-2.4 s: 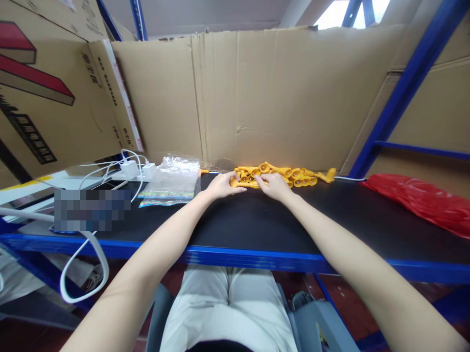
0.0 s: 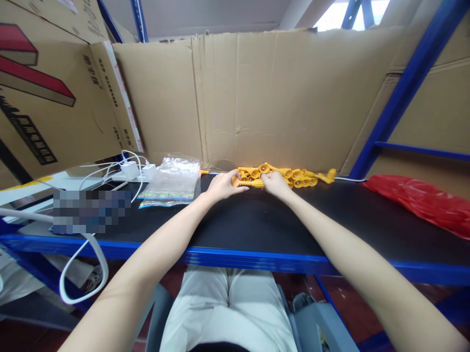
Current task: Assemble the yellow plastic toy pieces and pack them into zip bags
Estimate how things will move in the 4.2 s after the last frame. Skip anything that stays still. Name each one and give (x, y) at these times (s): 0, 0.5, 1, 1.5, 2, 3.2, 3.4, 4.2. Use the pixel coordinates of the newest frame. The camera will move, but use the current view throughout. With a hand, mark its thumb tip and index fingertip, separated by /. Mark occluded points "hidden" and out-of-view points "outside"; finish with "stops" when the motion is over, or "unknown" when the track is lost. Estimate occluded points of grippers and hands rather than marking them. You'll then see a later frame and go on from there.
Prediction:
yellow plastic toy with T-handle: (250, 183) (253, 183) (251, 183) (251, 183) (253, 183) (254, 183) (254, 184) (285, 155)
left hand: (248, 189)/(240, 179) (249, 189)/(242, 179) (250, 189)/(241, 180) (249, 189)/(241, 179) (248, 189)/(240, 180) (248, 188)/(242, 178) (246, 188)/(241, 178) (236, 184)/(236, 169)
right hand: (262, 175)/(266, 186) (260, 175)/(262, 186) (262, 172)/(268, 185) (262, 175)/(267, 186) (259, 173)/(261, 187) (259, 176)/(262, 188) (256, 175)/(259, 188) (284, 161)/(290, 154)

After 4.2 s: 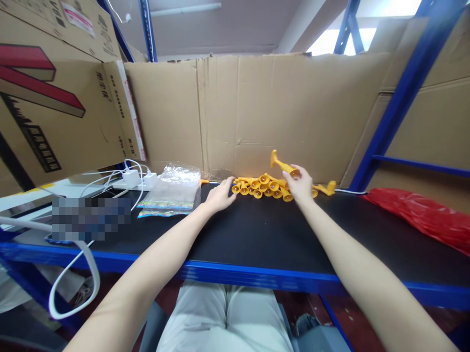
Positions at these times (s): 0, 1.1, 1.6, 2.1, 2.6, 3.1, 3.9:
yellow T-handle piece with spring: (204, 181) (204, 181) (204, 181) (204, 181) (204, 181) (212, 185) (229, 198)
left hand: (236, 194)/(236, 179) (208, 198)/(207, 189) (206, 197)/(203, 195) (210, 196)/(212, 190) (201, 198)/(203, 191) (210, 198)/(216, 196) (228, 202)/(233, 196)
right hand: (284, 172)/(290, 165) (278, 188)/(280, 176) (280, 189)/(280, 177) (280, 189)/(281, 178) (280, 189)/(281, 179) (281, 189)/(282, 178) (290, 181)/(289, 173)

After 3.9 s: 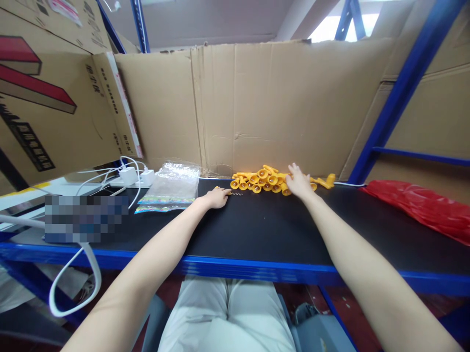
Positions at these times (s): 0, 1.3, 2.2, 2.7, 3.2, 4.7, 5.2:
yellow cup-ended toy body: (330, 180) hidden hidden hidden hidden (255, 192) (253, 192)

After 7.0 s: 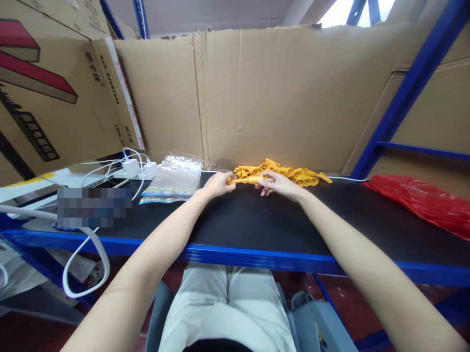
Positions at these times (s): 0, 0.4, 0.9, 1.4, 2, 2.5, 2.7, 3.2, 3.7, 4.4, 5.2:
yellow T-handle piece with spring: (236, 181) (238, 180) (238, 181) (239, 182) (238, 181) (239, 181) (239, 181) (239, 181) (240, 182) (287, 154) hidden
yellow cup-ended toy body: (254, 180) (257, 180) (258, 181) (257, 182) (255, 181) (255, 181) (256, 181) (256, 182) (256, 183) (302, 160) (297, 169)
left hand: (234, 185)/(234, 182) (236, 186)/(237, 181) (236, 186)/(237, 181) (236, 186)/(236, 184) (236, 186)/(236, 181) (241, 185)/(237, 181) (241, 185)/(237, 181) (243, 188)/(236, 180) (244, 189)/(237, 181) (239, 190)/(238, 188) (237, 188)/(235, 189)
right hand: (258, 180)/(258, 179) (262, 172)/(261, 187) (261, 174)/(264, 188) (260, 176)/(262, 190) (261, 185)/(260, 179) (261, 182)/(259, 177) (261, 183)/(258, 176) (260, 182)/(260, 183) (260, 180)/(262, 187) (296, 161)/(305, 156) (293, 178)/(299, 162)

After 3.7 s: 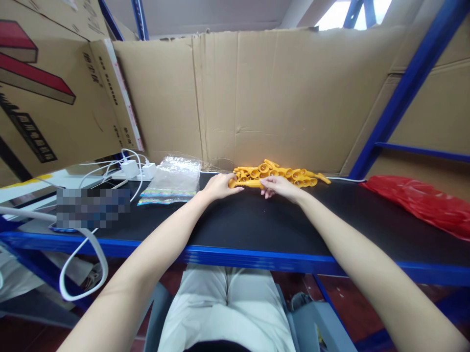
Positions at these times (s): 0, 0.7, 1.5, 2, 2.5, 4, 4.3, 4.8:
yellow T-handle piece with spring: (239, 183) (285, 154) hidden hidden hidden hidden hidden hidden
yellow cup-ended toy body: (255, 184) (301, 161) (295, 170) hidden hidden hidden hidden hidden
clear zip bag with colorful header: (171, 181) (171, 181) (171, 181) (171, 180) (171, 180) hidden (195, 179) (196, 179)
right hand: (259, 181)/(261, 188) (294, 161)/(303, 157) (291, 179)/(298, 162) (290, 177)/(297, 161) (281, 175)/(285, 160) (236, 178)/(234, 176) stops

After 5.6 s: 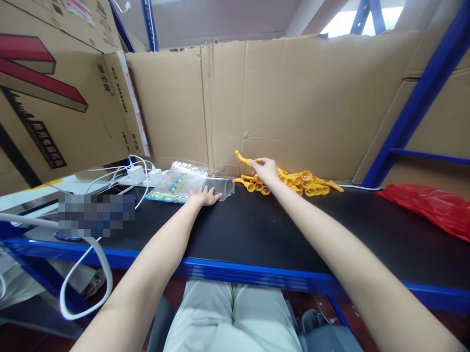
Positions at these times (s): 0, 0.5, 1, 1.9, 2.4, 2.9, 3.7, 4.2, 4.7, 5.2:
yellow plastic toy with T-handle: (248, 161) (236, 188) (246, 197) (246, 192) (241, 201) (232, 197) (228, 199) (217, 197) stops
clear zip bag with colorful header: (202, 185) (196, 186) (197, 188) (204, 187) (221, 194) (225, 193) (231, 198) (219, 194) stops
left hand: (222, 194)/(214, 188) (221, 196)/(214, 190) (226, 191)/(220, 193) (232, 191)/(229, 194) (238, 184)/(236, 185) (203, 185)/(205, 183) (222, 191)/(224, 186) (206, 184)/(202, 174) (216, 187)/(213, 180) (216, 187)/(213, 181)
right hand: (250, 162)/(252, 162) (250, 190)/(247, 182) (258, 203)/(255, 194) (256, 200)/(253, 191) (246, 209)/(244, 200) (247, 206)/(246, 203) (244, 207)/(240, 198) (264, 184)/(259, 183) (253, 185)/(250, 187) (244, 186)/(249, 178)

